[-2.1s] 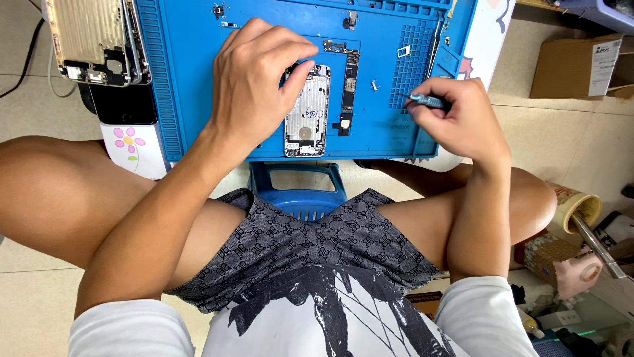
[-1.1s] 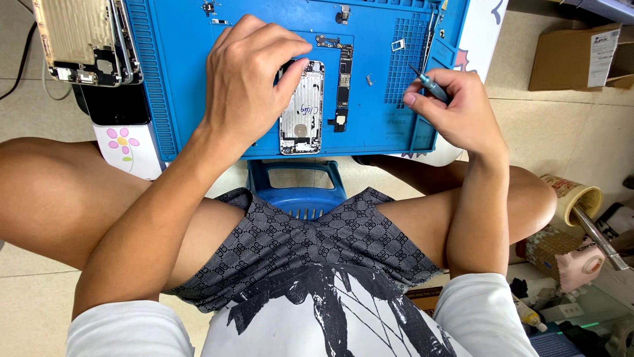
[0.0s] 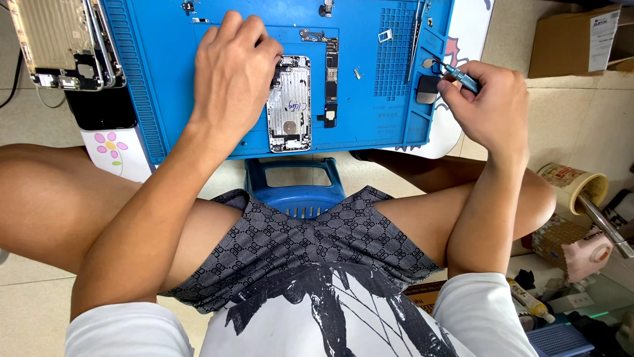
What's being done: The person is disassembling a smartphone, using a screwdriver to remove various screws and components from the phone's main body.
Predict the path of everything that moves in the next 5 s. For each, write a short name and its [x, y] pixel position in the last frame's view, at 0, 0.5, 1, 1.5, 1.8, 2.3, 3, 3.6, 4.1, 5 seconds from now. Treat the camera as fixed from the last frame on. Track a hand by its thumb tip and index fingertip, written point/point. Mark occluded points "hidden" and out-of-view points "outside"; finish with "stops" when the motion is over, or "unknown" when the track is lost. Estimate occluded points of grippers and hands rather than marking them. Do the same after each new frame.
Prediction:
silver phone housing: [289, 103] [292, 105] [264, 60] [271, 56] [274, 58] [274, 59] [274, 63] [275, 63] [275, 63] [281, 70]
blue precision screwdriver: [459, 76] [449, 80] [446, 76] [444, 75] [444, 75] [445, 76] [446, 81] [488, 79] [458, 81] [403, 121]
small black and tan pad: [428, 89] [428, 89] [429, 86] [429, 87] [429, 87] [429, 87] [427, 94] [459, 86] [426, 93] [426, 91]
left hand: [268, 46]/[271, 53] [281, 56]/[275, 58] outside/[182, 1] outside outside outside outside/[246, 9] outside/[244, 10] outside/[245, 15] [250, 7]/[258, 8]
right hand: [449, 83]/[462, 101] [422, 98]/[439, 73] [423, 97]/[441, 72] [422, 98]/[442, 70] [422, 98]/[442, 73] [424, 95]/[441, 74] [427, 99]/[443, 81] [455, 93]/[473, 94] [434, 88]/[447, 94] [389, 125]/[385, 120]

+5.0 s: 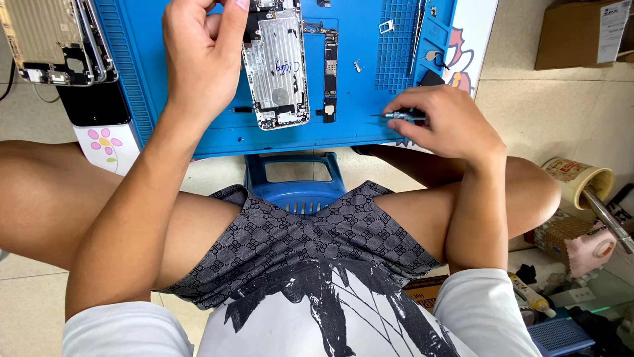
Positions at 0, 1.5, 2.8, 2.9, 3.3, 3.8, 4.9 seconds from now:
blue precision screwdriver: [404, 116] [376, 129] [452, 74] [448, 85] [430, 99] [430, 92] [415, 95]
right hand: [390, 120]/[386, 115] [367, 140]/[364, 137] [445, 75]/[443, 67] [446, 88]/[438, 80] [424, 105]/[416, 103] [418, 96]/[422, 101] [406, 102]/[408, 96]

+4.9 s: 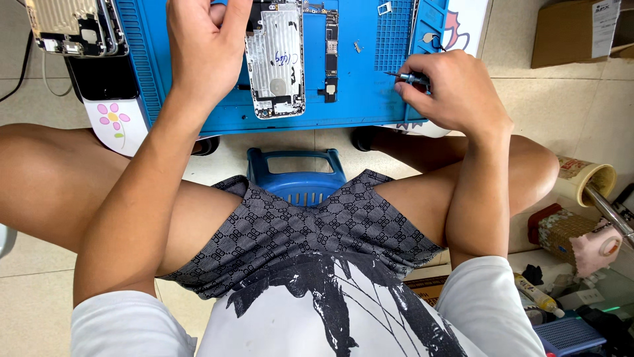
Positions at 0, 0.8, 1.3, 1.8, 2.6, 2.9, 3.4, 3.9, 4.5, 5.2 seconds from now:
silver phone housing: [274, 57] [278, 57] [280, 66] [299, 85] [292, 78] [292, 81] [293, 83] stops
blue precision screwdriver: [412, 79] [417, 79] [405, 61] [383, 40] [360, 35] [349, 44] stops
left hand: outside outside [257, 1]/[267, 5] [280, 13]/[297, 14] [289, 32]/[307, 8] [290, 44]/[309, 17] [288, 47]/[309, 22] [289, 48]/[310, 23] [289, 52]/[310, 29] [290, 53]/[311, 29]
right hand: [403, 86]/[405, 81] [400, 100]/[407, 87] [403, 63]/[401, 62] [369, 32]/[366, 15] [346, 27]/[348, 14] [325, 40]/[322, 30] [324, 43]/[320, 34] [330, 42]/[326, 35] stops

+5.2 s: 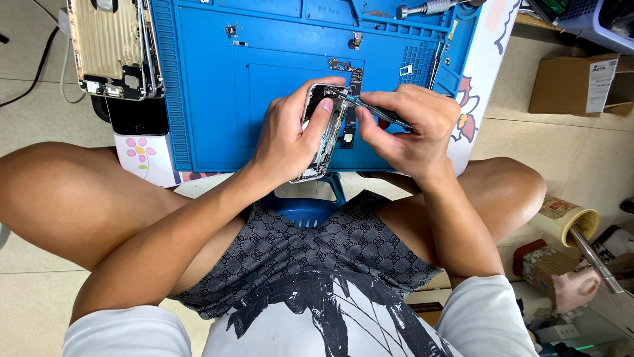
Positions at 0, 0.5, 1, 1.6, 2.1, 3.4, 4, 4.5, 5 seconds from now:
silver phone housing: [323, 133] [325, 124] [324, 113] [323, 112] [322, 107] [333, 146] [339, 159] [336, 152] [335, 150]
blue precision screwdriver: [377, 110] [378, 114] [369, 117] [371, 115] [368, 114] [365, 162] [360, 176] [366, 176] [364, 170]
left hand: [322, 104]/[343, 84] [321, 103]/[339, 80] [320, 104]/[335, 81] [320, 103]/[335, 79] [318, 99]/[333, 74] [330, 146]/[347, 127] [337, 159]/[352, 141] [334, 151]/[351, 132] [331, 148]/[348, 129]
right hand: [359, 102]/[359, 99] [366, 102]/[359, 103] [358, 109]/[363, 108] [360, 111]/[364, 106] [360, 112]/[369, 115] [362, 169]/[370, 164] [360, 188]/[364, 175] [364, 181]/[369, 170] [366, 171]/[369, 167]

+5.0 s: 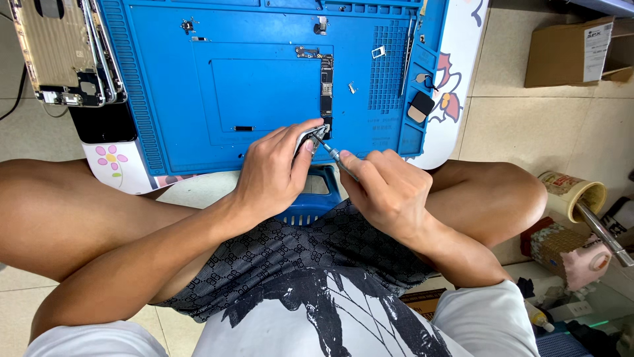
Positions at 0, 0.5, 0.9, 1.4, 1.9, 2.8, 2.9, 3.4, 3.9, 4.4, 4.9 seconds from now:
silver phone housing: [310, 143] [309, 148] [312, 146] [311, 144] [306, 137] [303, 130] [304, 130] [303, 128] [299, 127] [300, 128] [261, 117]
blue precision screwdriver: [341, 162] [349, 158] [353, 156] [344, 149] [344, 144] [344, 140] [344, 138] [340, 138] [335, 133] [336, 134] [356, 128]
left hand: [306, 141]/[323, 121] [305, 140]/[322, 119] [306, 142]/[323, 121] [304, 142]/[320, 121] [303, 135]/[319, 115] [298, 129]/[314, 108] [298, 129]/[315, 107] [296, 127]/[314, 107] [294, 124]/[311, 102] [293, 125]/[310, 104] [261, 82]/[259, 55]
right hand: [343, 163]/[345, 158] [340, 156]/[346, 150] [343, 150]/[342, 151] [344, 152]/[345, 143] [350, 141]/[336, 148] [332, 136]/[334, 128] [332, 133]/[334, 124] [327, 132]/[329, 124] [324, 129]/[324, 120] [329, 126]/[324, 124] [341, 122]/[350, 116]

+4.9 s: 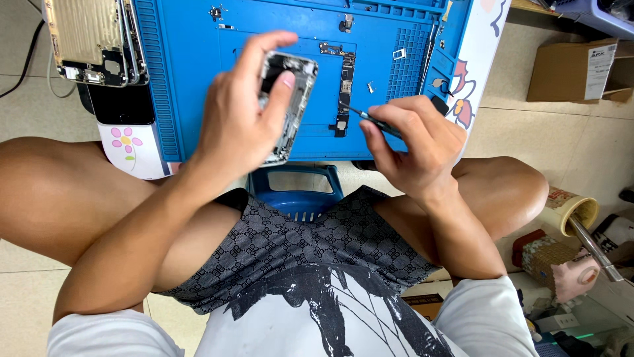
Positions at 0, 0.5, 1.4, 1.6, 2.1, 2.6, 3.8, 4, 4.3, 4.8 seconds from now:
silver phone housing: [285, 107] [190, 81] [219, 76] [221, 76] [216, 77] [216, 77] [197, 99] [187, 92] [183, 92] [189, 90]
blue precision screwdriver: [380, 124] [425, 87] [425, 102] [426, 104] [444, 101] [452, 115] [440, 106] [440, 111] [428, 119] [408, 132]
left hand: [289, 72]/[290, 44] [192, 54]/[187, 1] [215, 65]/[224, 17] [216, 67]/[221, 10] [217, 70]/[209, 32] [219, 71]/[212, 42] [204, 80]/[190, 39] [193, 76]/[175, 29] [185, 73]/[168, 30] [186, 68]/[172, 23]
right hand: [366, 117]/[375, 112] [420, 84]/[424, 83] [414, 92]/[418, 93] [414, 92]/[419, 93] [434, 87]/[434, 91] [439, 102]/[441, 104] [429, 94]/[433, 98] [427, 99]/[432, 102] [415, 110]/[420, 109] [396, 131]/[402, 130]

